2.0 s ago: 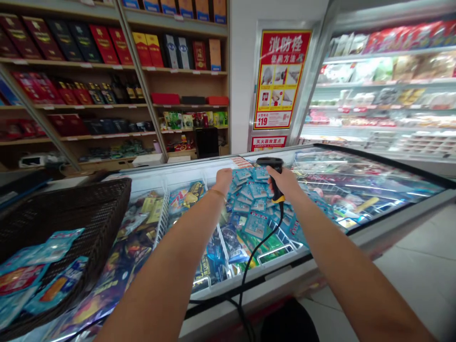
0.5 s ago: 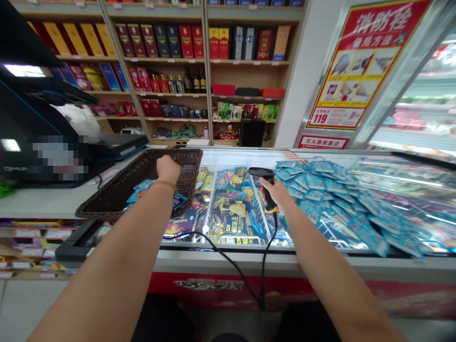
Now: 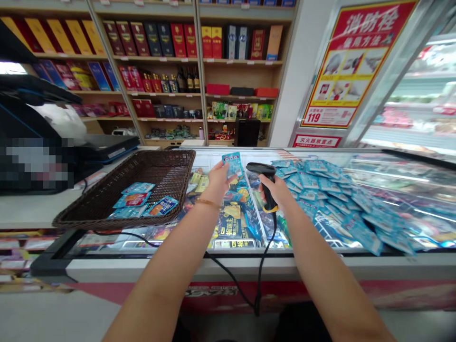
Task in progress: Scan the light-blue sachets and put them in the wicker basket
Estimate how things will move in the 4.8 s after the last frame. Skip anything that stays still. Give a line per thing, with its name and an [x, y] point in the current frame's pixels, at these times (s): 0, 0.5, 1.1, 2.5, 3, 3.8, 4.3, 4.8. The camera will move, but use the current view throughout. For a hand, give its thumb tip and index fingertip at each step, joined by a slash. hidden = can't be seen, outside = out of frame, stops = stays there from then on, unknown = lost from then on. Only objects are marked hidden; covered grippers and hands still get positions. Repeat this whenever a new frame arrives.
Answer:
black and yellow barcode scanner: [266, 181] [259, 183] [256, 185] [317, 165] [266, 183] [267, 184] [272, 182] [264, 186]
light-blue sachet with dark blue front: [162, 206] [162, 206] [162, 206] [162, 206] [162, 206] [173, 162] [231, 174] [227, 174]
right hand: [257, 175]/[262, 183] [250, 182]/[257, 188] [248, 185]/[256, 193] [309, 155]/[312, 164] [257, 175]/[263, 183] [259, 179]/[265, 185] [263, 175]/[269, 183] [254, 182]/[261, 187]

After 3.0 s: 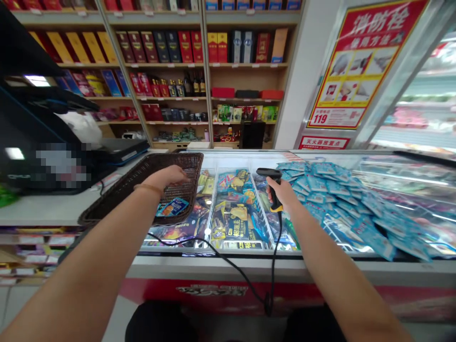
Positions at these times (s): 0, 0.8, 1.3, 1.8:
light-blue sachet with dark blue front: [173, 207] [184, 165] [240, 175] [235, 176]
left hand: [191, 180]/[187, 176] [181, 157]/[180, 160] [235, 156]/[235, 166] [237, 176]/[231, 173]

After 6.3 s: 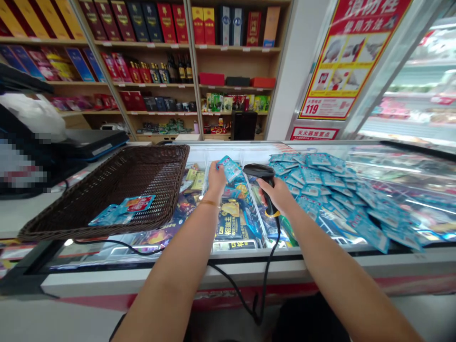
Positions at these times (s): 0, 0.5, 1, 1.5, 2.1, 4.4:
black and yellow barcode scanner: [265, 181] [263, 184] [262, 185] [294, 172] [381, 160] [267, 178]
light-blue sachet: [229, 169] [227, 169] [227, 166] [264, 160] [297, 155] hidden
light-blue sachet with red front: [139, 203] [139, 203] [139, 203] [139, 203] [139, 203] [219, 153]
right hand: [255, 180]/[262, 189] [254, 182]/[259, 188] [252, 185]/[260, 194] [284, 166]/[290, 175] [369, 150]/[369, 162] [257, 173]/[263, 181]

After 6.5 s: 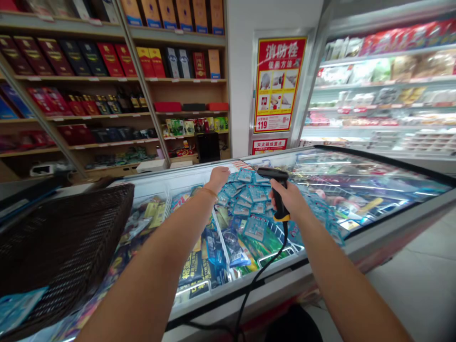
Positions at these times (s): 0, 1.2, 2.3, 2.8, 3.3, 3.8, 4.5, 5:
black and yellow barcode scanner: [278, 186] [209, 215] [204, 216] [199, 221] [220, 205] [294, 180] [286, 184] [237, 196]
light-blue sachet: [18, 307] hidden [178, 204] [174, 204] [183, 196] [246, 165] [233, 177] hidden
right hand: [267, 179]/[273, 188] [197, 210]/[208, 217] [194, 215]/[205, 218] [189, 223]/[201, 228] [209, 202]/[218, 208] [284, 172]/[289, 181] [277, 176]/[282, 185] [226, 189]/[234, 197]

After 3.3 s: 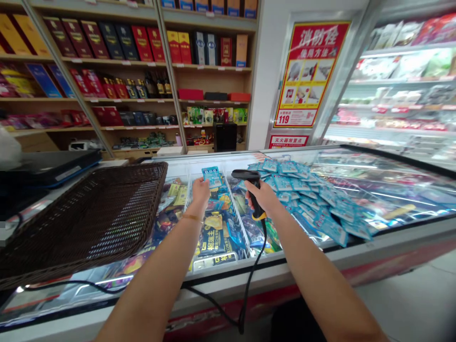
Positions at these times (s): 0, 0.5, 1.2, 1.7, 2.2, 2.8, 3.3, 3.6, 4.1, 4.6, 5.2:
black and yellow barcode scanner: [252, 186] [328, 170] [320, 173] [269, 179] [241, 186] [218, 185] [211, 184] [209, 184] [203, 179] [207, 192] [212, 196]
light-blue sachet: [212, 177] [274, 154] [259, 165] hidden hidden hidden hidden hidden hidden hidden hidden
light-blue sachet: hidden hidden hidden hidden hidden hidden hidden [276, 160] [248, 167] [235, 178] [234, 178]
left hand: [212, 177]/[210, 179] [274, 156]/[271, 156] [254, 166]/[253, 164] [212, 182]/[211, 180] [212, 188]/[211, 186] [225, 194]/[225, 192] [214, 189]/[212, 190] [215, 184]/[212, 191] [211, 179]/[206, 186] [213, 201]/[209, 203] [218, 206]/[215, 206]
right hand: [242, 182]/[248, 190] [319, 161]/[322, 171] [310, 165]/[314, 174] [259, 172]/[265, 181] [239, 175]/[240, 186] [224, 176]/[207, 188] [273, 153]/[282, 152] [270, 165]/[281, 163] [253, 163]/[255, 168] [239, 176]/[248, 180] [238, 177]/[247, 181]

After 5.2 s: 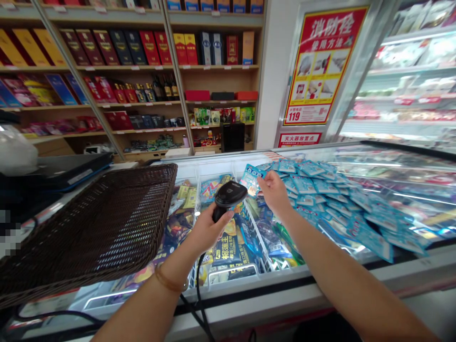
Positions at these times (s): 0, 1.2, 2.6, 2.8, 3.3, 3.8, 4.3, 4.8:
black and yellow barcode scanner: [227, 199] [223, 196] [149, 180] [192, 174] [226, 185] [229, 188] [239, 190] [238, 190]
light-blue sachet: [252, 180] [255, 179] hidden [151, 210] stops
light-blue sachet: hidden hidden hidden hidden [307, 165] [268, 170] [263, 173] [263, 172]
left hand: [236, 211]/[231, 211] [228, 202]/[223, 209] [152, 167]/[153, 181] [198, 163]/[195, 177] [231, 184]/[228, 190] [237, 191]/[231, 193] [247, 198]/[240, 204] [248, 199]/[240, 201]
right hand: [256, 178]/[265, 182] [258, 175]/[266, 179] [255, 168]/[252, 165] [287, 159]/[284, 156] [302, 168]/[314, 163] [272, 164]/[270, 167] [267, 169]/[266, 176] [267, 171]/[272, 181]

